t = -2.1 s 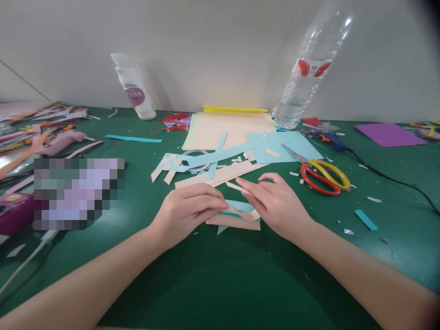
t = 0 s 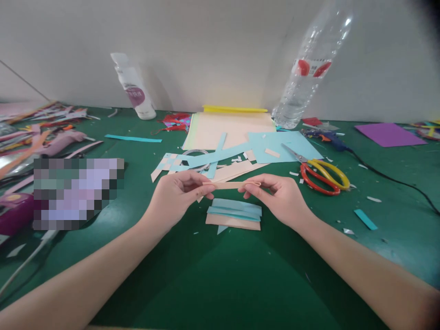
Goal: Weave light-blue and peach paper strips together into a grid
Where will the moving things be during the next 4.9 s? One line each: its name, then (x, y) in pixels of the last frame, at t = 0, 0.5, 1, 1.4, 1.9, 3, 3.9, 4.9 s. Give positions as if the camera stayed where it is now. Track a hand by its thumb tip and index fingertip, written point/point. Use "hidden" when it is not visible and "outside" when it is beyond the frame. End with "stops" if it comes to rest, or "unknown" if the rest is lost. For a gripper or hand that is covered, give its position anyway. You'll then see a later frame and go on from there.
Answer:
peach paper strip: (230, 185) (230, 184) (230, 183) (231, 182) (234, 179) (236, 191) (237, 190) (243, 191)
peach paper strip: (228, 171) (228, 171) (228, 171) (228, 171) (228, 171) (228, 171) (228, 173) (221, 177)
left hand: (214, 186)/(211, 187) (211, 183)/(207, 185) (212, 182)/(206, 185) (213, 183)/(207, 186) (211, 183)/(208, 185) (215, 196)/(221, 189) (212, 193)/(217, 184) (193, 172)/(201, 178)
right hand: (248, 186)/(242, 188) (249, 184)/(245, 188) (250, 183)/(248, 181) (252, 180)/(250, 179) (259, 176)/(257, 176) (241, 199)/(236, 182) (246, 189)/(243, 172) (261, 180)/(253, 173)

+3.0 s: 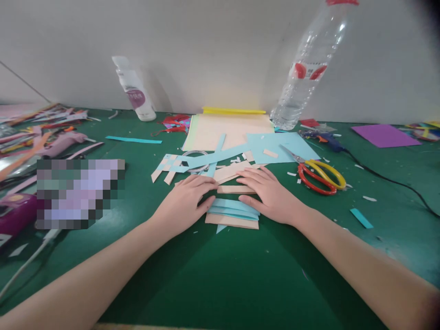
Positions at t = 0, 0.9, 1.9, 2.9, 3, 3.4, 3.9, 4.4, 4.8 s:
peach paper strip: (227, 171) (227, 173) (220, 177) (293, 145) (288, 143) (283, 145) (267, 155) (214, 194) (223, 201)
left hand: (214, 196)/(220, 189) (212, 192)/(217, 184) (193, 172)/(201, 178) (205, 187)/(211, 193) (206, 187)/(212, 192) (205, 188)/(211, 193) (208, 189)/(214, 195) (221, 204)/(223, 186) (219, 194)/(218, 194)
right hand: (240, 198)/(234, 182) (244, 189)/(242, 172) (259, 180)/(251, 173) (293, 149)/(298, 150) (289, 151)/(291, 150) (286, 157)/(284, 143) (269, 162)/(264, 161) (233, 208)/(239, 216) (235, 208)/(249, 214)

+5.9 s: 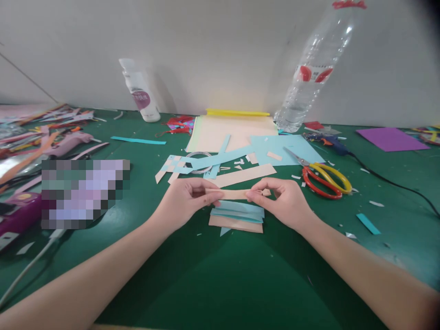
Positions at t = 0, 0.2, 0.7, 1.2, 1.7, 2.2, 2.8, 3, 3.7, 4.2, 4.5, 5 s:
peach paper strip: (234, 195) (235, 194) (233, 191) (234, 186) (234, 185) (232, 183) (232, 179) (233, 178) (228, 185) stops
short light-blue paper strip: (222, 152) (222, 152) (222, 152) (222, 152) (222, 152) (222, 152) (222, 152) (222, 152) (222, 152) (222, 152) (227, 151) (229, 144)
left hand: (224, 194)/(222, 197) (222, 192)/(222, 197) (218, 187)/(223, 191) (217, 184)/(219, 190) (213, 181)/(215, 188) (212, 177)/(216, 185) (210, 172)/(212, 179) (209, 172)/(212, 176) (205, 174)/(215, 171) (211, 177)/(216, 169) (212, 176)/(212, 165) (210, 171)/(213, 155)
right hand: (248, 194)/(250, 199) (249, 193)/(251, 198) (250, 195)/(248, 194) (252, 187)/(250, 184) (250, 181)/(248, 181) (250, 177)/(247, 179) (252, 169)/(250, 170) (252, 168)/(252, 171) (248, 172)/(247, 176) (245, 177)/(239, 169) (246, 175)/(245, 167) (241, 178)/(236, 167)

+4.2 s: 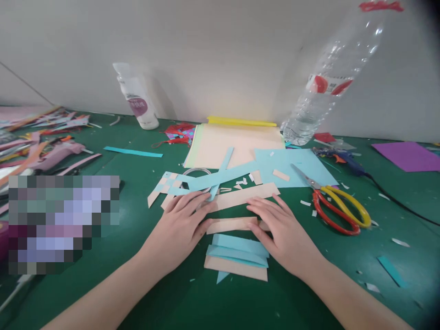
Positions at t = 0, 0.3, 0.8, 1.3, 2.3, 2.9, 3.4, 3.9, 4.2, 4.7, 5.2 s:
peach paper strip: (232, 225) (233, 224) (233, 223) (233, 223) (231, 227) (231, 235) (232, 243) stops
long light-blue paper strip: (221, 177) (222, 176) (221, 177) (228, 178) (207, 179) (240, 191) (274, 197) (279, 205) (268, 208) (269, 213) (241, 246)
wide peach paper strip: (239, 197) (243, 192) (240, 197) (250, 190) (258, 191) stops
short light-blue paper strip: (224, 166) (230, 166) (233, 160) (243, 171) (235, 173) (239, 165) stops
left hand: (211, 220)/(217, 205) (212, 220)/(213, 201) (209, 217)/(214, 194) (203, 210)/(207, 187) (179, 190)/(196, 183) (219, 242)/(247, 229) (214, 232)/(233, 227) (223, 245)/(226, 249) (219, 247)/(223, 249) (223, 257)/(231, 265) (230, 279)/(237, 289)
right hand: (252, 223)/(245, 208) (255, 219)/(252, 204) (248, 227)/(241, 206) (255, 213)/(259, 192) (259, 222)/(245, 203) (255, 230)/(233, 214) (265, 213)/(255, 187) (265, 230)/(254, 218) (280, 220)/(271, 208) (267, 254)/(249, 251) (259, 270)/(251, 267)

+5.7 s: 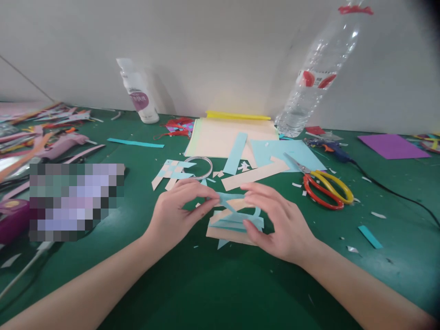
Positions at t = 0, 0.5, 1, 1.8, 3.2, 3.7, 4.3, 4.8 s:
peach paper strip: (224, 214) (224, 214) (224, 214) (224, 214) (224, 214) (236, 193) (245, 193) (245, 193)
long light-blue paper strip: (237, 200) (237, 200) (236, 198) (234, 191) (229, 184) (216, 182) (219, 186) (219, 186)
left hand: (217, 200)/(218, 201) (214, 199)/(213, 193) (216, 199)/(216, 195) (211, 193)/(212, 192) (208, 188)/(207, 187) (198, 180)/(194, 169) (232, 231)/(234, 233) (232, 230)/(234, 235)
right hand: (246, 222)/(239, 203) (242, 210)/(241, 195) (246, 199)/(247, 198) (256, 192)/(252, 188) (259, 189)/(256, 185) (254, 195)/(252, 195) (238, 231)/(247, 234) (238, 230)/(244, 229)

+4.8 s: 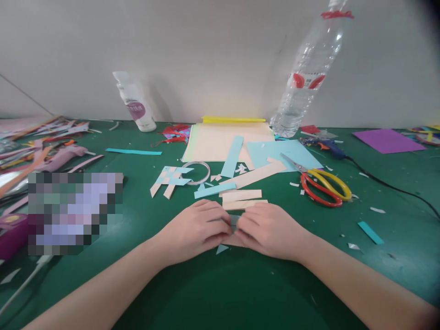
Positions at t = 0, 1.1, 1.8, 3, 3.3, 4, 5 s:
peach paper strip: (244, 205) (244, 205) (244, 205) (244, 205) (244, 205) (245, 205) (244, 187)
peach paper strip: (242, 195) (238, 190) (235, 192) (255, 172) (261, 170) stops
long light-blue paper strip: (215, 190) (219, 185) (218, 186) (220, 181) (218, 179) (210, 187) (210, 187)
wide peach paper strip: (252, 177) (252, 177) (252, 177) (241, 178) (240, 175) (249, 171) (249, 171)
stack of folded light-blue strips: (234, 222) (230, 222) (233, 225) (233, 225) (233, 225) (241, 228) (234, 204)
folded peach paper strip: (234, 240) (232, 243) (231, 242) (231, 242) (231, 242) (236, 243) (233, 222)
left hand: (228, 234)/(231, 238) (224, 227)/(226, 195) (224, 223)/(231, 204) (220, 203)/(225, 196) (223, 207)/(228, 193) (228, 252)/(243, 226) (215, 210)/(228, 208)
right hand: (234, 233)/(242, 232) (230, 231)/(227, 197) (235, 225)/(231, 190) (269, 175)/(268, 169) (256, 182)/(251, 175) (242, 206)/(240, 199) (254, 191)/(246, 184)

